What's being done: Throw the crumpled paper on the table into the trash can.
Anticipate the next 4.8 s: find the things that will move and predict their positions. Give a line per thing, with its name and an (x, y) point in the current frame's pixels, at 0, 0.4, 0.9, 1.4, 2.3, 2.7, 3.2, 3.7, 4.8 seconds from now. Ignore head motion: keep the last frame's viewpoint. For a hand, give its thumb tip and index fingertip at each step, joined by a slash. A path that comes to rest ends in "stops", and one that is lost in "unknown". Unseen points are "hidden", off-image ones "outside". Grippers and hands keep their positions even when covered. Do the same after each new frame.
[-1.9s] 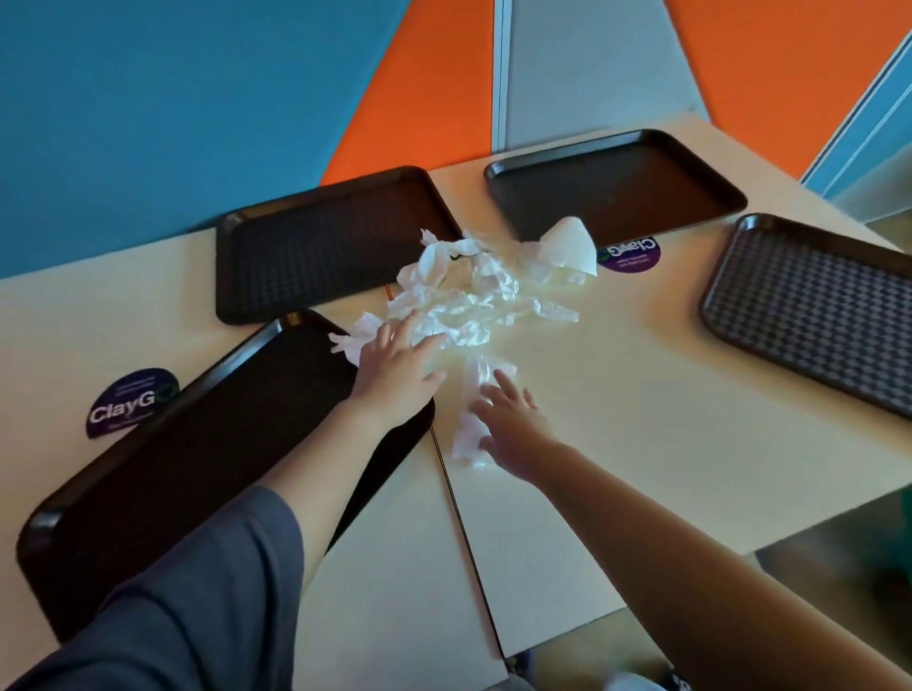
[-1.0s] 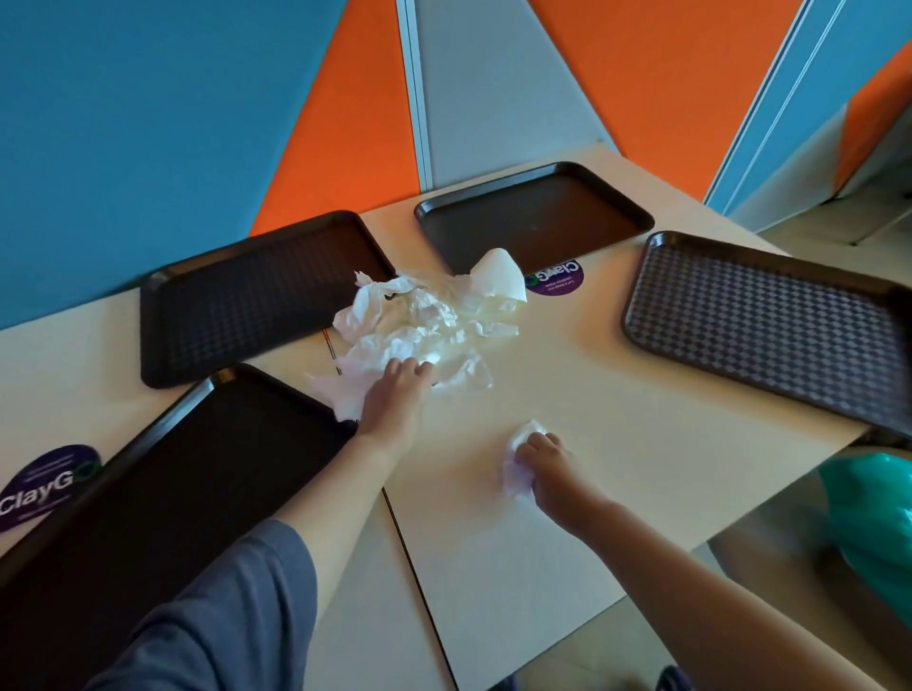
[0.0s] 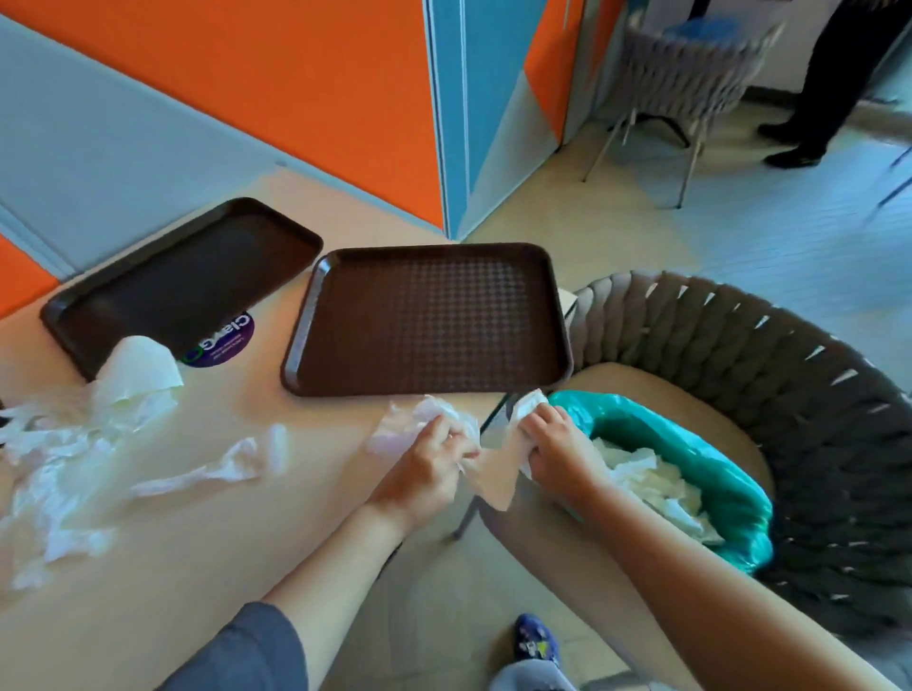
small crumpled white paper: (509, 449) (650, 461) (687, 498) (662, 493) hidden hidden hidden hidden hidden
crumpled white paper: (420, 425) (623, 427) (634, 442) (627, 468) hidden hidden hidden hidden hidden
twisted white paper strip: (221, 464) (221, 464) (221, 464) (221, 464) (221, 464) (221, 464) (221, 464) (258, 459) (357, 431)
large crumpled white paper: (46, 527) (46, 527) (46, 527) (46, 527) (46, 527) (46, 527) (46, 527) (98, 507) (134, 557)
left hand: (454, 457)/(475, 455) (620, 460)/(619, 465) (614, 431)/(616, 433) (630, 491)/(617, 487) (602, 443)/(604, 435) (441, 439)/(444, 419) (168, 529)/(169, 493) (86, 547)/(93, 508) (272, 484)/(286, 469)
right hand: (531, 446)/(525, 435) (660, 484)/(653, 463) (718, 505)/(710, 492) (658, 512)/(657, 512) (669, 438)/(665, 430) (489, 401)/(490, 376) (240, 482)/(236, 432) (196, 518)/(179, 491) (373, 460)/(365, 468)

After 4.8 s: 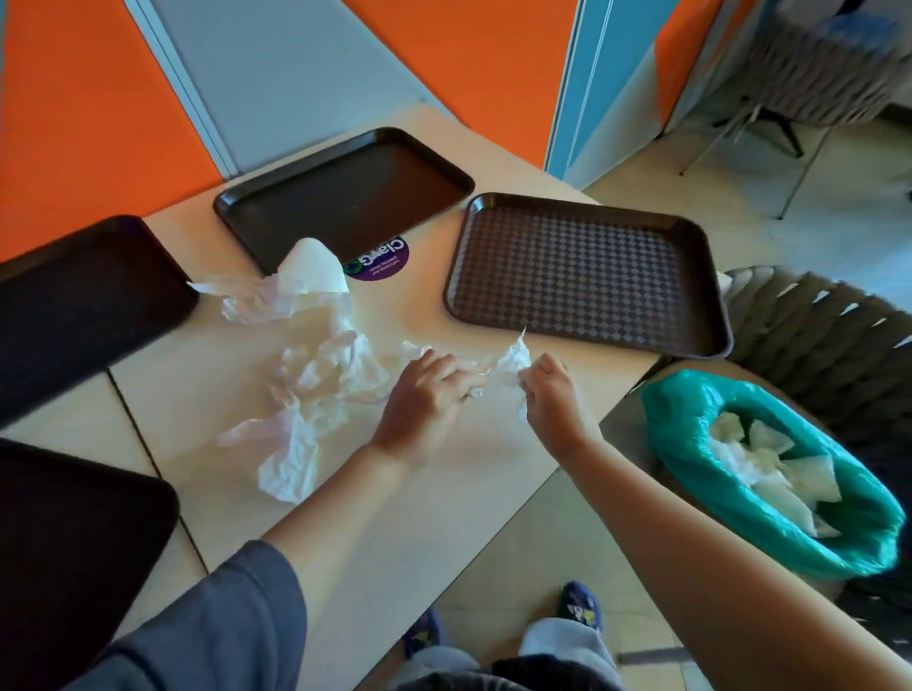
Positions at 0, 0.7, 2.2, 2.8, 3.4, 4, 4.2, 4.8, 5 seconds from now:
twisted white paper strip: (507, 363) (537, 366) (518, 402) (736, 424) (785, 482) (749, 501) hidden hidden hidden
large crumpled white paper: (306, 435) (435, 424) (482, 446) (716, 412) (769, 457) (732, 477) hidden hidden hidden
left hand: (459, 391)/(478, 378) (541, 403)/(546, 376) (482, 423)/(495, 423) (716, 413)/(734, 390) (767, 432)/(772, 425) (753, 480)/(714, 479) (772, 481)/(738, 480) (655, 405)/(656, 393) (529, 406)/(531, 378)
right hand: (536, 390)/(529, 395) (566, 392)/(556, 389) (555, 420)/(540, 416) (795, 447)/(777, 427) (848, 487)/(835, 480) (768, 507)/(752, 504) (790, 499)/(780, 495) (677, 398)/(675, 392) (561, 382)/(556, 364)

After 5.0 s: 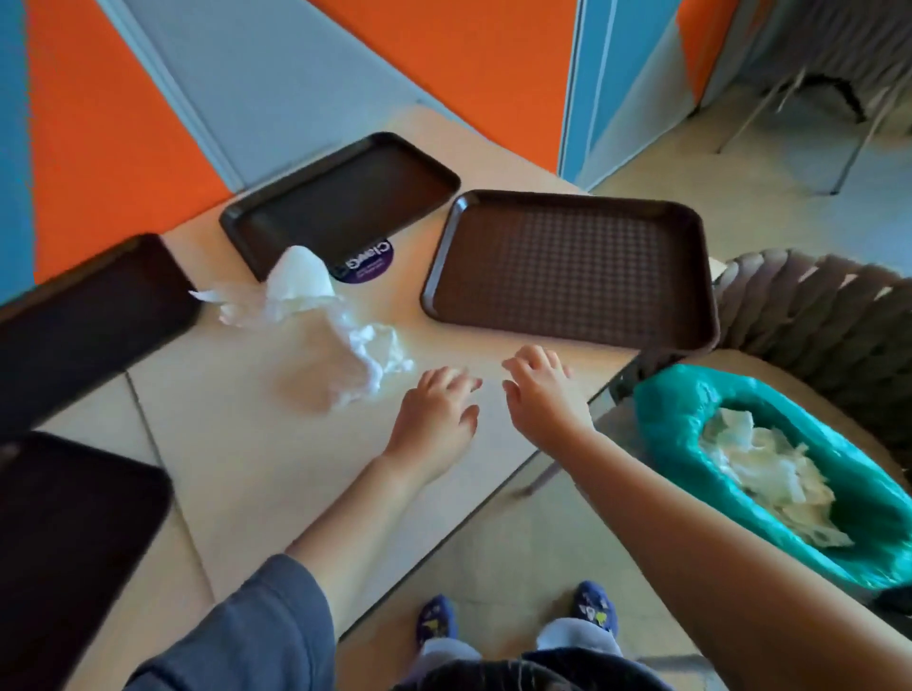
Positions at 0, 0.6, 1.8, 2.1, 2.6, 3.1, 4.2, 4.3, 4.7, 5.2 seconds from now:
crumpled white paper wad: (365, 356) (365, 356) (511, 414) (645, 409) (756, 454) (754, 481) hidden hidden hidden hidden
curled white paper napkin: (299, 278) (299, 278) (299, 278) (299, 278) (299, 278) (299, 278) (299, 278) (299, 278) (299, 278) (278, 280)
left hand: (472, 403)/(477, 375) (293, 422)/(300, 391) (465, 405)/(467, 403) (629, 400)/(637, 397) (750, 415)/(758, 418) (733, 462)/(742, 470) (373, 359)/(372, 337) (335, 363)/(334, 339) (252, 336)/(230, 307) (254, 325)/(249, 317)
right hand: (507, 378)/(506, 360) (351, 390)/(366, 357) (556, 431)/(541, 427) (682, 420)/(669, 409) (845, 496)/(831, 470) (793, 516)/(777, 516) (441, 336)/(433, 316) (405, 336)/(398, 311) (300, 311)/(295, 277) (312, 295)/(278, 267)

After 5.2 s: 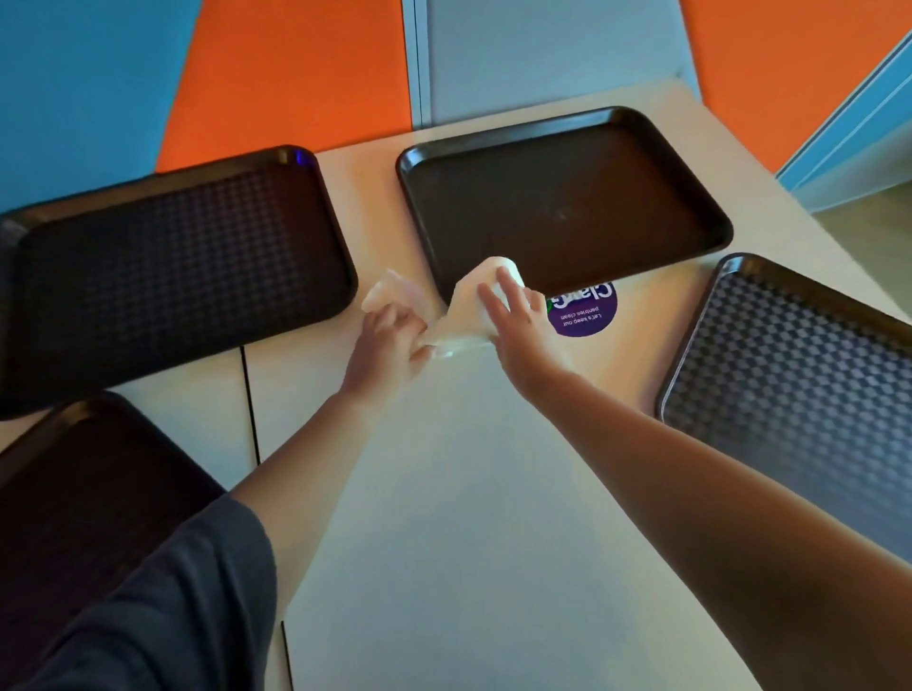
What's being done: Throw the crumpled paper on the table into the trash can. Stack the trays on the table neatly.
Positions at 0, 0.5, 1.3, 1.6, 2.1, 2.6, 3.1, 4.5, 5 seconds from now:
dark brown checkered tray: (805, 399) (805, 399) (805, 399) (805, 399) (805, 399) (805, 399) (805, 399) (755, 434) (640, 403)
thin crumpled white paper: (399, 306) (487, 416) outside outside outside outside hidden hidden hidden
curled white paper napkin: (477, 299) (510, 333) outside outside outside outside outside hidden hidden
left hand: (428, 347)/(421, 331) (450, 428)/(467, 419) (868, 592)/(907, 602) outside outside outside outside (655, 362)/(639, 357) (525, 422)/(501, 407)
right hand: (512, 336)/(484, 283) (547, 355)/(537, 327) outside outside outside outside outside outside outside

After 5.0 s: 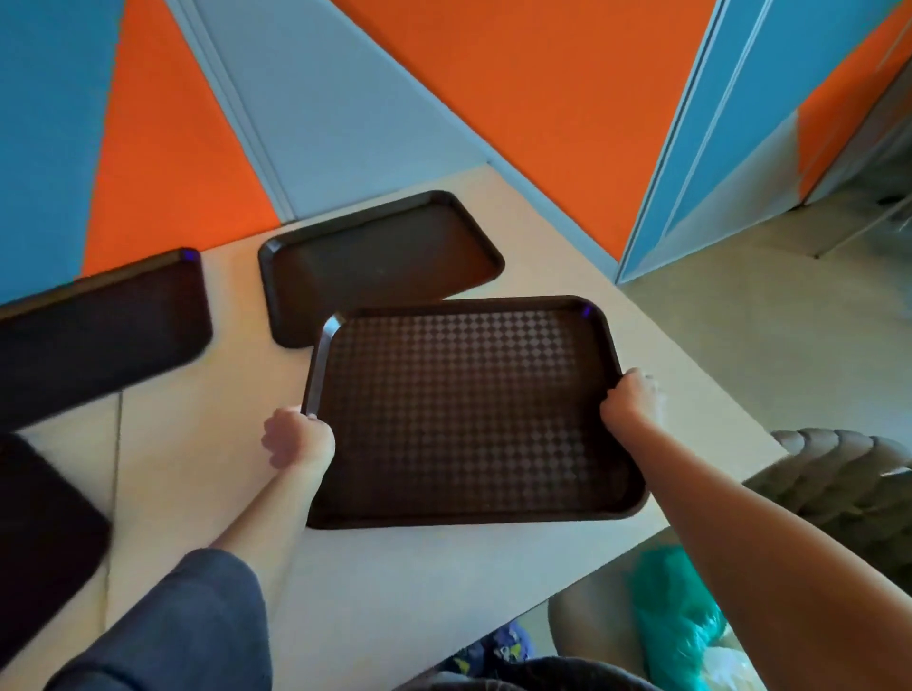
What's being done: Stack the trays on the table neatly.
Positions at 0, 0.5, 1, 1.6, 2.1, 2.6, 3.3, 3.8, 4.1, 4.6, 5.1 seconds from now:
dark brown checkered tray: (470, 410) (402, 457) (411, 475) (425, 498) (425, 498) (425, 498) (425, 498) (425, 498) (425, 498) (425, 498) hidden
dark smooth tray: (378, 261) (378, 261) (378, 261) (378, 261) (373, 274) (364, 287) (364, 379) (391, 459) stops
left hand: (306, 420)/(295, 413) (218, 546)/(206, 540) (237, 474)/(204, 474) (265, 300)/(250, 291) (265, 291)/(251, 285) (242, 305)/(241, 312) (183, 419)/(198, 424) (209, 519)/(223, 526) (219, 533)/(210, 529) (204, 536)/(195, 534) outside
right hand: (617, 396)/(634, 384) (522, 401)/(532, 384) (500, 369)/(512, 350) (460, 263)/(468, 250) (472, 244)/(480, 235) (467, 253)/(471, 246) (490, 316)/(503, 329) (519, 384)/(531, 395) (525, 390)/(538, 392) (470, 387)/(471, 365) (191, 458)/(204, 446)

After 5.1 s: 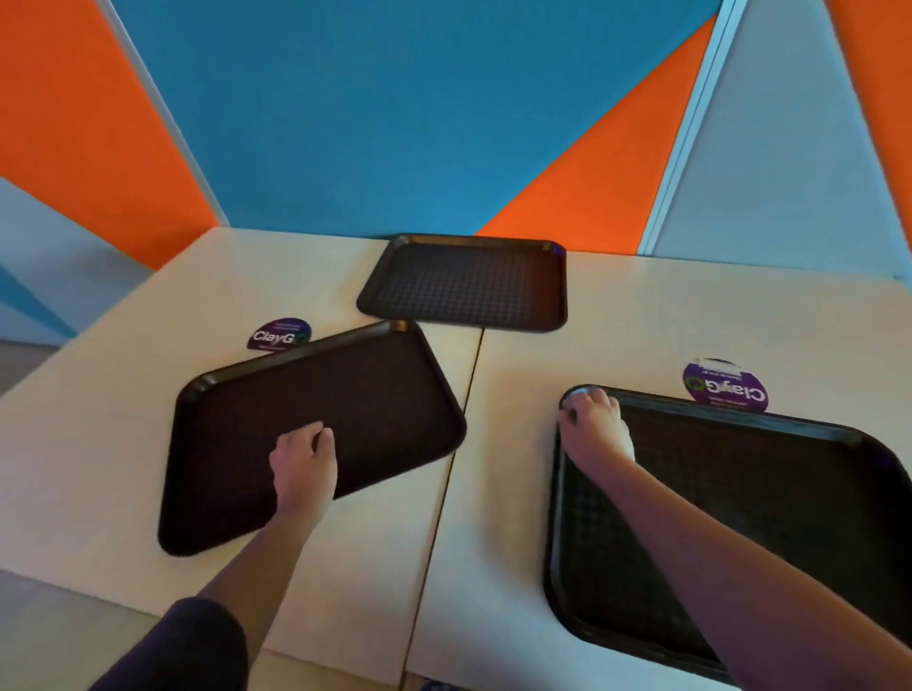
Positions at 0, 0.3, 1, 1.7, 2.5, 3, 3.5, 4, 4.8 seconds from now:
dark brown checkered tray: (306, 427) (306, 427) (356, 444) (567, 448) (665, 512) (663, 520) (705, 546) stops
left hand: (322, 430)/(319, 427) (204, 440)/(182, 432) (183, 447)/(190, 448) (430, 410)/(434, 406) (539, 474)/(525, 460) (534, 458)/(527, 455) (451, 333)/(439, 326) (391, 270)/(379, 264) (371, 292)/(362, 301)
right hand: (565, 408)/(567, 404) (436, 407)/(448, 390) (472, 404)/(480, 419) (788, 484)/(786, 505) outside (909, 536)/outside (663, 354)/(670, 349) (554, 295)/(567, 297) (566, 317)/(568, 318)

